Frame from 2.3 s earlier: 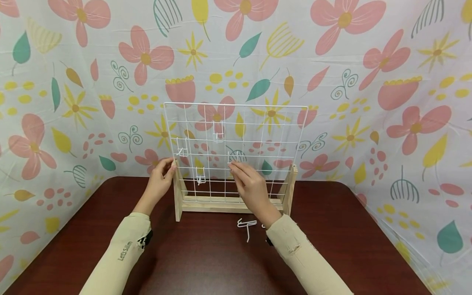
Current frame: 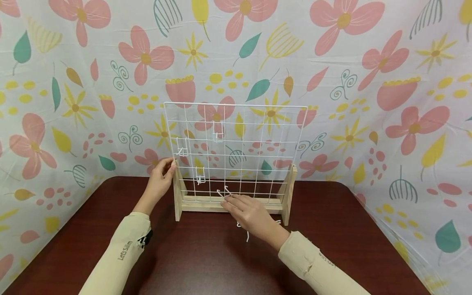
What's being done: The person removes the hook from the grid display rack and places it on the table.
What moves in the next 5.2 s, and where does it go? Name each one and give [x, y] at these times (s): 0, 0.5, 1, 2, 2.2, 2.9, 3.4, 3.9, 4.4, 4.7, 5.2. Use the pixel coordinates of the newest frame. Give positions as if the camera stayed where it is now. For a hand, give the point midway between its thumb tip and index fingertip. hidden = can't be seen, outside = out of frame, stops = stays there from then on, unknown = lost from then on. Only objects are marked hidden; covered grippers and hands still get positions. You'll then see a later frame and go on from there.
white wire hook: [225, 194] [224, 201] [221, 207] [219, 218] [218, 218] [216, 221] [215, 221] [214, 221] [213, 223] [212, 222] [217, 225]
right hand: [232, 205] [231, 212] [229, 219] [229, 230] [227, 230] [223, 232] [220, 234] [219, 236] [219, 238] [220, 233] [223, 207]

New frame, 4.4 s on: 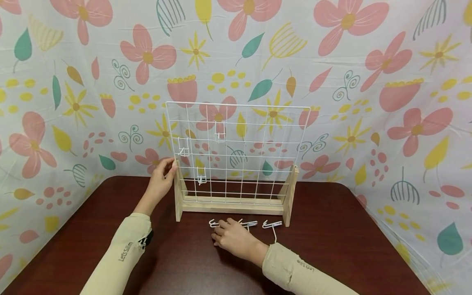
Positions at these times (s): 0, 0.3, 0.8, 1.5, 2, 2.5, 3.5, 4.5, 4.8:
right hand: [220, 239] [221, 234] [225, 207] [228, 180] [231, 163] [229, 148] [225, 134] [222, 134] [221, 136]

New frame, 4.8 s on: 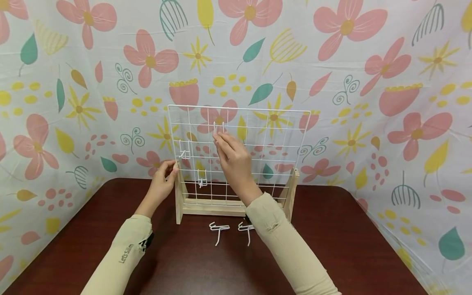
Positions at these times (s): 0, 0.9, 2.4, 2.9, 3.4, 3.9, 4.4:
white wire hook: [219, 131] [218, 147] [219, 177] [216, 187] [214, 194] [212, 199] [208, 202]
right hand: [222, 139] [224, 155] [226, 186] [223, 196] [222, 204] [220, 208] [215, 212]

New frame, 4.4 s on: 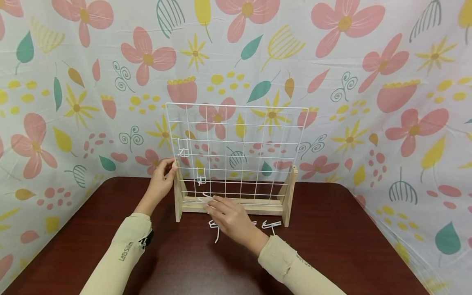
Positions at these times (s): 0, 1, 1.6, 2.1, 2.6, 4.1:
white wire hook: [206, 200] [198, 208] [195, 212] [196, 218] [195, 221] [191, 228]
right hand: [214, 210] [205, 219] [203, 222] [204, 228] [204, 231] [198, 242]

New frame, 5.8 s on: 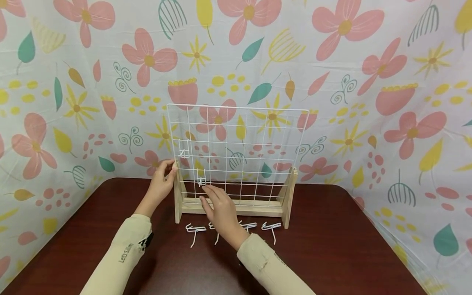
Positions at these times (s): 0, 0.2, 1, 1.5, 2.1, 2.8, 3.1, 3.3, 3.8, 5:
white wire hook: [201, 180] [201, 180] [201, 180] [201, 179] [201, 174] [200, 176] [202, 178] [203, 179] [208, 181] [228, 191]
right hand: [209, 192] [209, 190] [207, 181] [206, 181] [206, 180] [204, 184] [206, 185] [209, 186] [214, 188] [235, 200]

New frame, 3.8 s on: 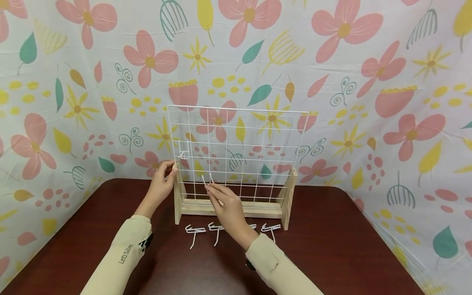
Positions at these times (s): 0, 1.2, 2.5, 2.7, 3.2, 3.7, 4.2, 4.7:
white wire hook: [208, 182] [228, 192] [249, 204] [252, 207] [259, 218] [259, 228] [259, 236] [259, 238]
right hand: [214, 189] [235, 201] [259, 215] [262, 217] [268, 228] [270, 240] [270, 248] [269, 253]

